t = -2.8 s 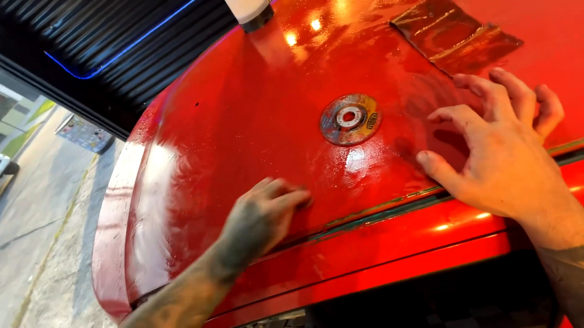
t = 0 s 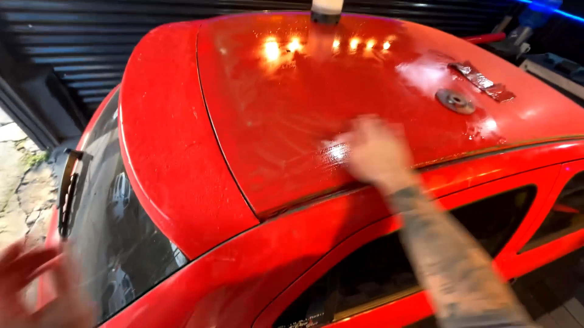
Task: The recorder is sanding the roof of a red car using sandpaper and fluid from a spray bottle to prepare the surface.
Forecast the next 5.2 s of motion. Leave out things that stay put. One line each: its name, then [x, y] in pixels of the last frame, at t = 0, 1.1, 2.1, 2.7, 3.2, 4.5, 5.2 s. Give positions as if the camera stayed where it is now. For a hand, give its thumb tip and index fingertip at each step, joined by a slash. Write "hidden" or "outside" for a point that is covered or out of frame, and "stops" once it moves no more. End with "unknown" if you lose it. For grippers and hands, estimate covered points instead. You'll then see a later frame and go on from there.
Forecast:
right hand: [342, 142]/[356, 132] [293, 75]/[295, 67] [278, 80]/[276, 72] [280, 128]/[274, 108] [273, 89]/[268, 80] [251, 77]/[255, 77] [279, 221]/[260, 187]

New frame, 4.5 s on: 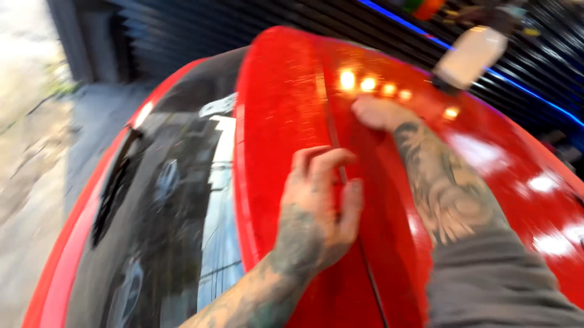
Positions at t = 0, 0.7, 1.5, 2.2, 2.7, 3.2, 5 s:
small worn sandpaper scrap: hidden hidden [391, 303] outside outside [537, 317] [490, 310]
left hand: [353, 186]/[345, 155] [351, 192]/[341, 161] [334, 169]/[326, 140] [155, 305]/[143, 278] unknown
right hand: [367, 122]/[366, 120] outside/[399, 307] [338, 141]/[335, 125] outside outside outside/[544, 324] outside/[488, 327]

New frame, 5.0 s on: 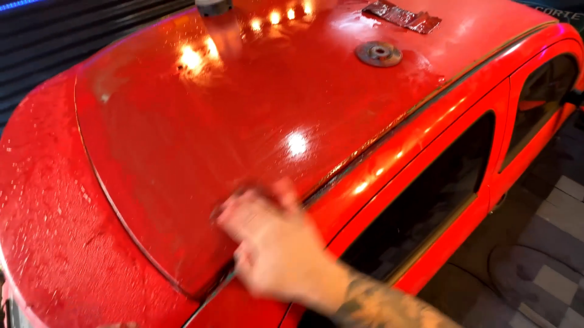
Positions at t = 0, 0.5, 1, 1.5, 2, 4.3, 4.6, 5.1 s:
small worn sandpaper scrap: [239, 197] [376, 95] [372, 103] [387, 108] [316, 101] stops
dark rectangular sandpaper sheet: [401, 16] [401, 16] [401, 16] [401, 16] [401, 16] [382, 2] [340, 24] [246, 115]
right hand: [246, 251]/[231, 214] [378, 114]/[365, 98] [384, 93]/[381, 87] [415, 94]/[413, 86] [363, 106]/[355, 97] outside [341, 3]/[337, 4] [266, 40]/[255, 41]

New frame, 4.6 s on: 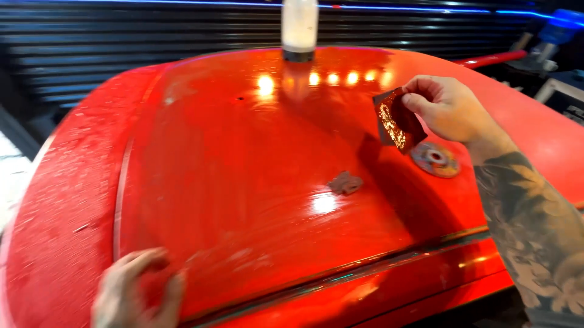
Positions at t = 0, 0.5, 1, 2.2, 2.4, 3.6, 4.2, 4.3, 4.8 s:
dark rectangular sandpaper sheet: [398, 119] [254, 182] [208, 206] [184, 251] [171, 257] [218, 237] [225, 241] [225, 242] [215, 256]
left hand: [170, 268]/[152, 251] [230, 217]/[234, 195] [179, 217]/[187, 198] [151, 254]/[144, 244] [139, 284]/[139, 281] [157, 241]/[164, 227] [169, 247]/[182, 227] [168, 248]/[181, 228] [205, 243]/[210, 226]
right hand: [407, 99]/[403, 98] [302, 120]/[290, 117] [236, 191]/[243, 159] [241, 231]/[249, 219] [255, 234]/[250, 227] [274, 206]/[268, 194] [329, 188]/[326, 171] [335, 190]/[340, 169] [214, 247]/[212, 209]

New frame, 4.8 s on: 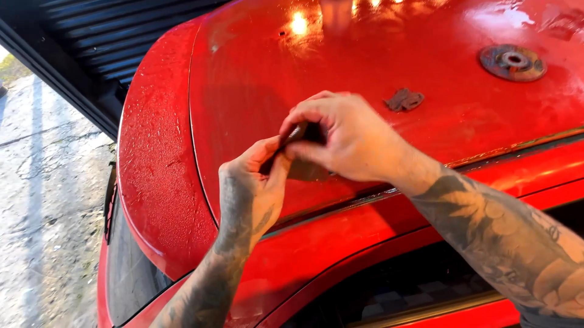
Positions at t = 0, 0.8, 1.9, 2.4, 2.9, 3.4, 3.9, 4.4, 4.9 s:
dark rectangular sandpaper sheet: [301, 153] [298, 153] [298, 158] [255, 165] [266, 165] [317, 149] [282, 157] [275, 155] [277, 156]
round grinding disc: [512, 62] [512, 62] [358, 103] [267, 165] [273, 163] [278, 160] [275, 162] [265, 163] [259, 161]
left hand: [286, 151]/[288, 137] [245, 154]/[245, 146] [243, 166]/[235, 154] [244, 166]/[234, 151] [258, 162]/[255, 153] [268, 179]/[271, 156] [269, 182]/[273, 159] [261, 195]/[269, 176] [262, 190]/[272, 173]
right hand: [297, 149]/[291, 117] [396, 107]/[410, 79] [369, 120]/[391, 77] [283, 189]/[282, 145] [288, 190]/[285, 148] [334, 158]/[359, 140] [317, 146]/[321, 139] [309, 153]/[320, 145] [296, 146]/[314, 142]

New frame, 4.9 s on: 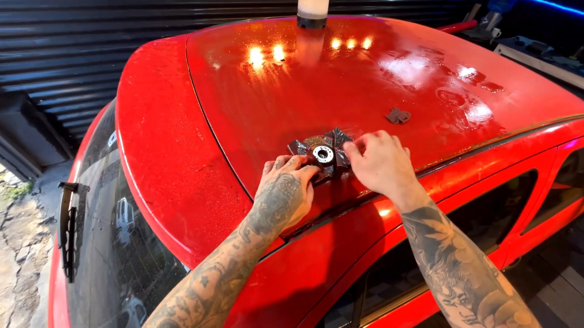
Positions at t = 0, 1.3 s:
dark rectangular sandpaper sheet: [321, 155] [338, 142]
left hand: [309, 186]/[316, 170] [368, 164]/[347, 138]
right hand: [342, 145]/[351, 143] [420, 146]/[411, 129]

